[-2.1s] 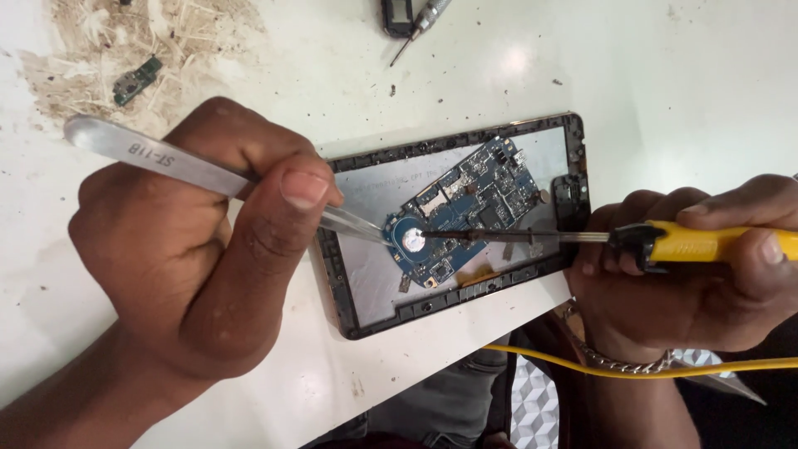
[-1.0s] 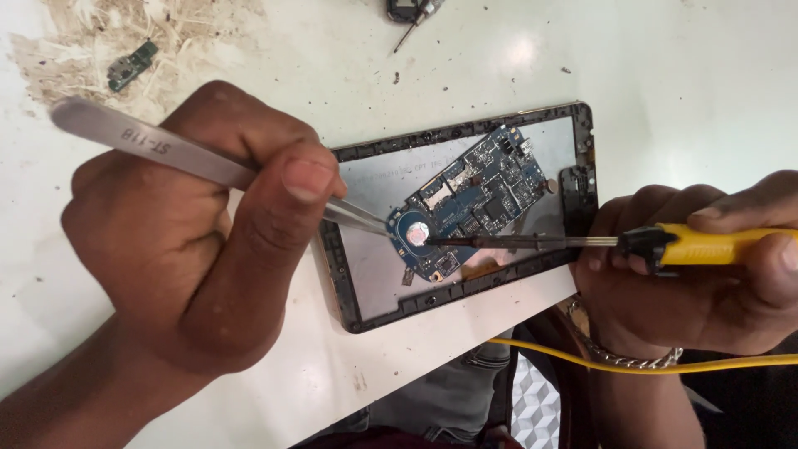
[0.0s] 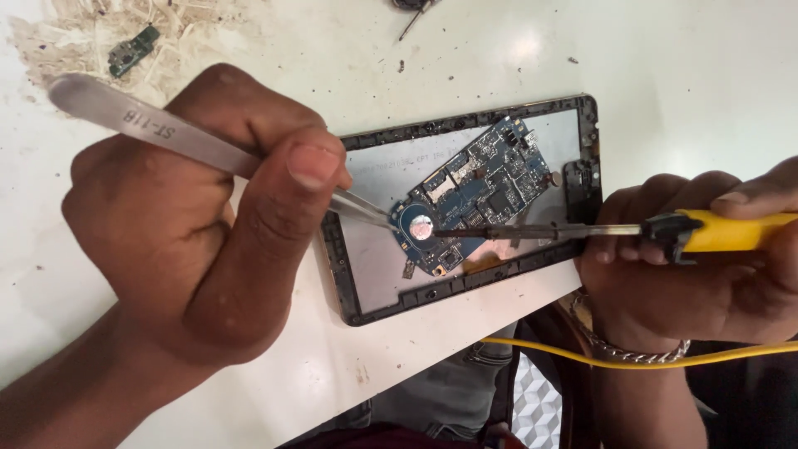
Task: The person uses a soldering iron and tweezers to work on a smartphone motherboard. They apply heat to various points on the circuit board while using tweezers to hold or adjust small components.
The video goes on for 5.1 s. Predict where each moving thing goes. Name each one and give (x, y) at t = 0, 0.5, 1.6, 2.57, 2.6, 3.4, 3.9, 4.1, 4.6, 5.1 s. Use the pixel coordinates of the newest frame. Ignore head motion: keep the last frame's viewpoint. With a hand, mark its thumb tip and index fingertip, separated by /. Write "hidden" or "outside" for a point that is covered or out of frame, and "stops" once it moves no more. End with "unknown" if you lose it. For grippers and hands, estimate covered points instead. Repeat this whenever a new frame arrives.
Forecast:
steel tweezers: (222, 155) (217, 147) (222, 173) (238, 216) (237, 216) (248, 251) (256, 242) stops
yellow-handled soldering iron: (661, 232) (641, 228) (638, 250) (634, 242) (634, 242) (635, 235) (652, 243) (654, 239) (653, 240) (644, 240)
blue phone motherboard: (471, 196) (475, 191) (466, 196) (463, 180) (461, 180) (451, 161) stops
left hand: (325, 143)/(317, 167) (325, 132)/(318, 167) (309, 154)/(312, 187) (344, 186)/(330, 203) (343, 187)/(330, 202) (374, 209)/(327, 214) (378, 198)/(331, 210) (376, 198)/(337, 200) (380, 189)/(337, 204) (374, 193)/(351, 199)
right hand: (780, 271)/(689, 223) (770, 249)/(683, 222) (681, 295)/(634, 262) (667, 249)/(720, 219) (674, 251)/(719, 216) (635, 242)/(696, 226) (704, 269)/(654, 280) (650, 265)/(668, 257) (641, 263)/(696, 215) (650, 267)/(655, 253)

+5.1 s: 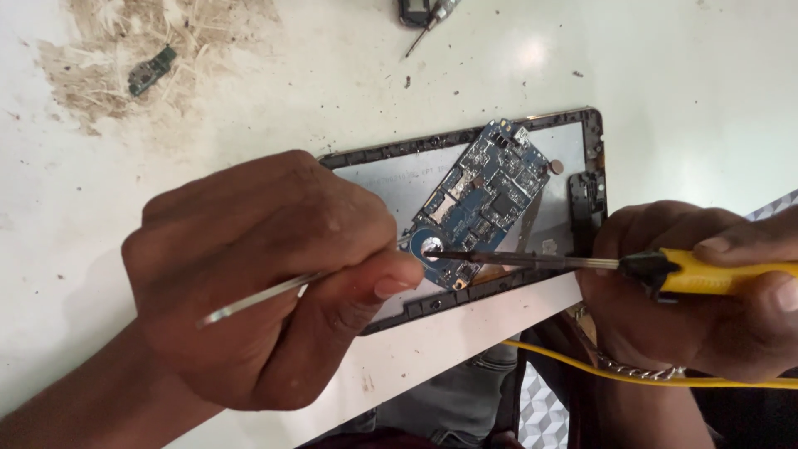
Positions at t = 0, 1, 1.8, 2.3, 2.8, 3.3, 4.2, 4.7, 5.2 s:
steel tweezers: (299, 282) (299, 277) (299, 288) (301, 296) (295, 293) (304, 300) (301, 295) (295, 290) (292, 287)
left hand: (407, 241)/(386, 245) (405, 239)/(382, 242) (409, 252)/(378, 254) (410, 252)/(378, 260) (404, 248)/(376, 252) (405, 265)/(376, 263) (412, 260)/(381, 256) (406, 246)/(377, 250) (411, 247)/(379, 243)
right hand: (644, 292)/(649, 279) (715, 262)/(662, 284) (607, 231)/(712, 280) (650, 246)/(668, 224) (752, 283)/(685, 278) (731, 274)/(684, 269) (694, 261)/(673, 261) (755, 276)/(690, 272) (720, 286)/(688, 265)

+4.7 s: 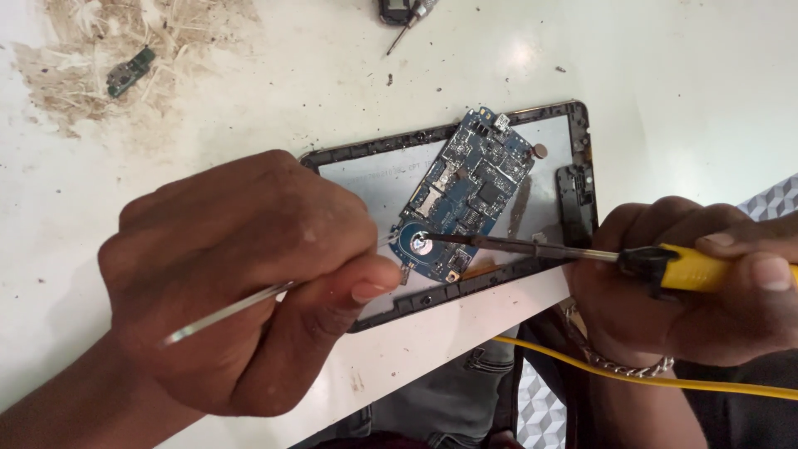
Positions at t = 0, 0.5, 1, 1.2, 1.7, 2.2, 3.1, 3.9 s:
steel tweezers: (276, 289) (273, 287) (275, 288) (274, 290) (280, 291) (277, 292) (277, 283) (266, 272)
yellow-handled soldering iron: (638, 261) (642, 263) (640, 261) (636, 262) (630, 262) (625, 261) (639, 251) (622, 254)
right hand: (744, 269)/(681, 265) (710, 280)/(678, 259) (766, 264)/(685, 263) (782, 276)/(700, 254) (680, 272)/(670, 264) (754, 270)/(671, 261) (749, 254)/(693, 249) (741, 271)/(672, 242)

